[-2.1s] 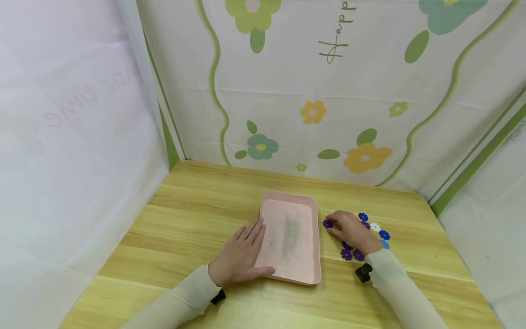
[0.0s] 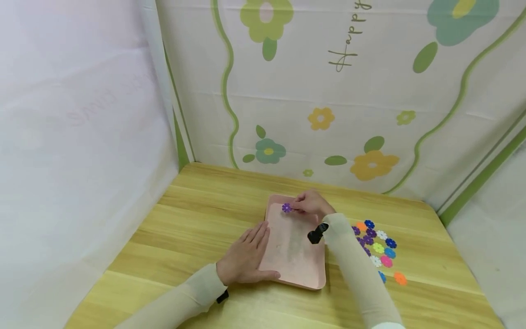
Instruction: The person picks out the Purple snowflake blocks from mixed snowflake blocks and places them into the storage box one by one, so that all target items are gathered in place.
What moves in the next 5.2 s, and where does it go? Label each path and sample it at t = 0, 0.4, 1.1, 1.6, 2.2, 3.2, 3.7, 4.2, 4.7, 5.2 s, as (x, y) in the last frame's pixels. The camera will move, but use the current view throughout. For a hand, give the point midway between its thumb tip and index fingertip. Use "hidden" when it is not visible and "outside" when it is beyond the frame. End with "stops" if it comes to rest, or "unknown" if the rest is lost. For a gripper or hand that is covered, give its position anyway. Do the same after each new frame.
purple snowflake block: (349, 239) (349, 239) (349, 239) (349, 239) (348, 240) (343, 231) (318, 219) (287, 213) (278, 219) (277, 220)
right hand: (292, 209) (284, 208) (294, 207) (334, 219) (349, 240) (349, 232) (324, 220) (292, 214) (283, 219) (287, 218)

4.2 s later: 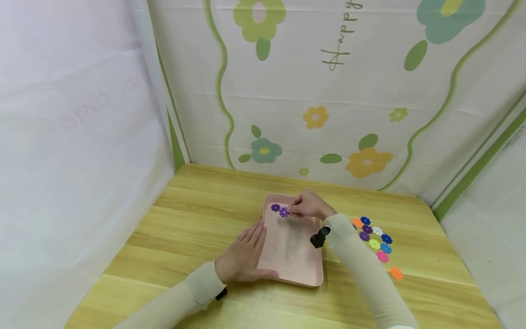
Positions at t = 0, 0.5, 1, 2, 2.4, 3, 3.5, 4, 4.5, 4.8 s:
purple snowflake block: (284, 212) (275, 218) stops
purple snowflake block: (351, 227) (351, 227) (351, 227) (351, 227) (352, 227) (351, 227) (338, 222) (304, 221) (277, 228) (274, 231)
right hand: (288, 212) (280, 218) (284, 217) (351, 226) (351, 229) (350, 231) (343, 222) (309, 221) (281, 228) (278, 231)

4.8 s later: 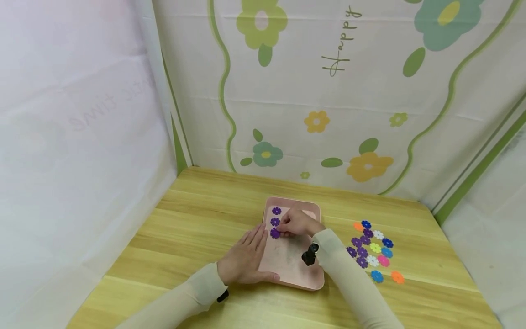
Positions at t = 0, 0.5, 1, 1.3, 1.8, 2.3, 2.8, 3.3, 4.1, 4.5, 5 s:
purple snowflake block: (367, 233) (367, 233) (367, 233) (367, 233) (367, 233) (367, 231) (365, 232) (354, 233) (295, 246) (275, 246) (272, 247)
right hand: (279, 233) (278, 233) (312, 218) (348, 220) (372, 234) (369, 236) (371, 234) (360, 234) (298, 246) (279, 245) (275, 246)

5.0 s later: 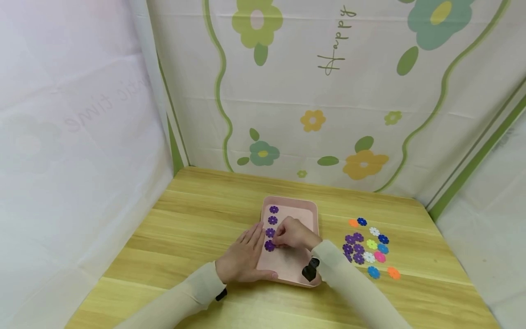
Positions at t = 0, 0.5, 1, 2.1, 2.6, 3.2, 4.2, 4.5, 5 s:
purple snowflake block: (358, 238) (358, 238) hidden (358, 237) (359, 238) (338, 244) (272, 261) (268, 263) (267, 264)
right hand: (273, 245) (274, 244) (315, 232) (359, 241) (362, 239) (344, 244) (275, 260) stops

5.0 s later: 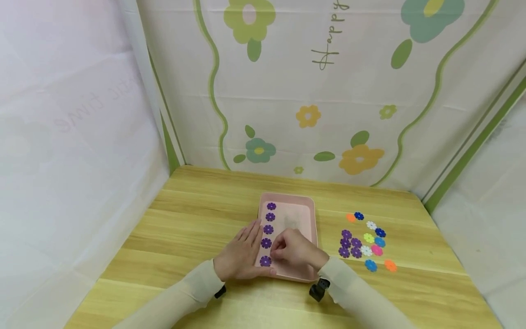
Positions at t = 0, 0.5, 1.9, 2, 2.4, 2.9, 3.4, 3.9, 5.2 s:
purple snowflake block: (346, 235) hidden (346, 232) (345, 232) (346, 232) (345, 228) (321, 211) (299, 206) (297, 210)
right hand: (271, 258) (309, 235) (346, 237) (346, 237) (347, 236) (348, 227) (324, 210) (301, 205) (324, 214)

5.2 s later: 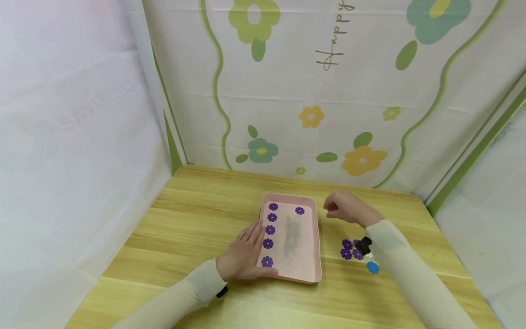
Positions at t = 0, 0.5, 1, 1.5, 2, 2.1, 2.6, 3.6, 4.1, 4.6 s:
purple snowflake block: (347, 244) (347, 244) (347, 244) (349, 245) (336, 228) (332, 224) (306, 214) (300, 220) stops
right hand: (326, 215) (347, 241) (347, 247) (348, 245) (339, 227) (334, 223) (310, 211) (302, 215) (329, 229) (350, 253)

